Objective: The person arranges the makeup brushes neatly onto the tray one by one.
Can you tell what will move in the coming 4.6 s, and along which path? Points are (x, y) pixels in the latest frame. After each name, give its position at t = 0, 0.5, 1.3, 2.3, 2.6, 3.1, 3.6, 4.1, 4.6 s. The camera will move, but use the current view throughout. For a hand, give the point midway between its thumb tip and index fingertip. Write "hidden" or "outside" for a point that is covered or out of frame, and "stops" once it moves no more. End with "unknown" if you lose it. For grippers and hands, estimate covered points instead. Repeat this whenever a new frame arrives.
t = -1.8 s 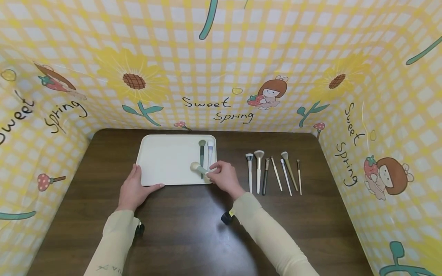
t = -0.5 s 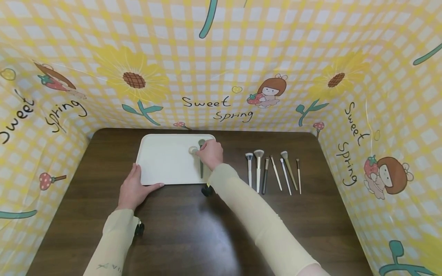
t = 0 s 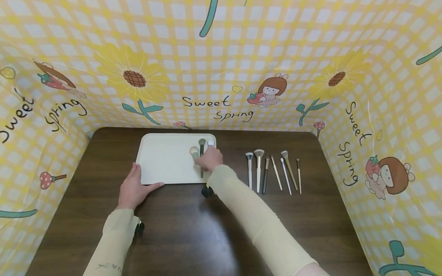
right hand: (194, 158) (190, 166) (190, 164) (197, 157) (204, 152) (216, 153) (229, 156) (238, 160) (242, 170)

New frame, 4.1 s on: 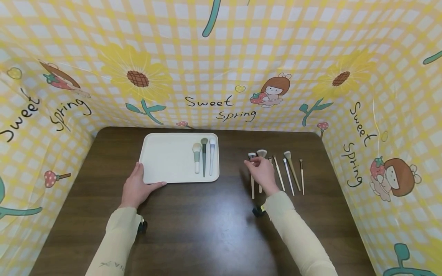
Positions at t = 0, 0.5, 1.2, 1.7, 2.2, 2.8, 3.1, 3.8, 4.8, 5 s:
slim white brush with gray bristles: (253, 181) (253, 181) (251, 174) (250, 174) (250, 172) (247, 171) (245, 170) (241, 167) (226, 160) (224, 160)
right hand: (240, 160) (244, 171) (244, 180) (244, 181) (243, 179) (240, 178) (238, 178) (236, 175) (222, 169) (219, 169)

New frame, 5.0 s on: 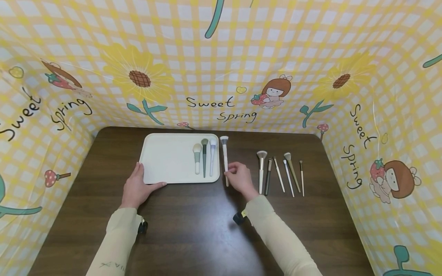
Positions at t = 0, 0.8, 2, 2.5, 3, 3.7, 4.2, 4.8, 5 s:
slim white brush with gray bristles: (226, 160) (212, 160) (192, 152) (192, 154) (191, 156) stops
right hand: (219, 169) (205, 168) (186, 162) (185, 163) (185, 164) (187, 170) (186, 171) (184, 163) (187, 158)

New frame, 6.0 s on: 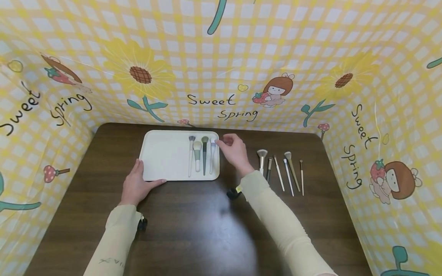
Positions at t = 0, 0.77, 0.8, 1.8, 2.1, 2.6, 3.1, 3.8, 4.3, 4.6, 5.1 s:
right hand: (213, 138) (236, 142) (237, 142) (255, 169) (255, 173) (252, 177) (252, 179) (251, 180) (251, 179) (250, 177) (249, 175)

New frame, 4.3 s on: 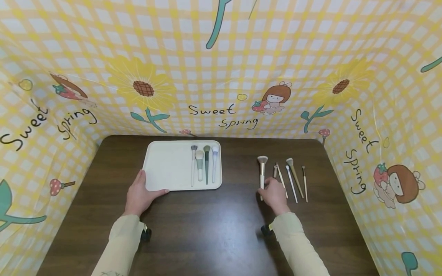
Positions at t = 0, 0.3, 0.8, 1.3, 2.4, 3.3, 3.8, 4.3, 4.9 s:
large cream brush with gold ferrule: (262, 178) (260, 176) (259, 174) (254, 171) (225, 170) (210, 166) (202, 164) (196, 160) (196, 160)
white rectangular tray: (182, 165) (188, 163) stops
right hand: (254, 186) (252, 184) (251, 182) (246, 180) (218, 177) (203, 175) (196, 177) (190, 173) (190, 171)

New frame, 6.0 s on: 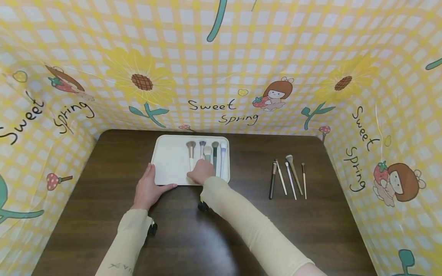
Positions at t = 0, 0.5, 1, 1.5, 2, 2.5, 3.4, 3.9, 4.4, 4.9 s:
right hand: (187, 174) (189, 173) (187, 170) (189, 156) (196, 152) (209, 151) (237, 153) (255, 158) (266, 165) (265, 181)

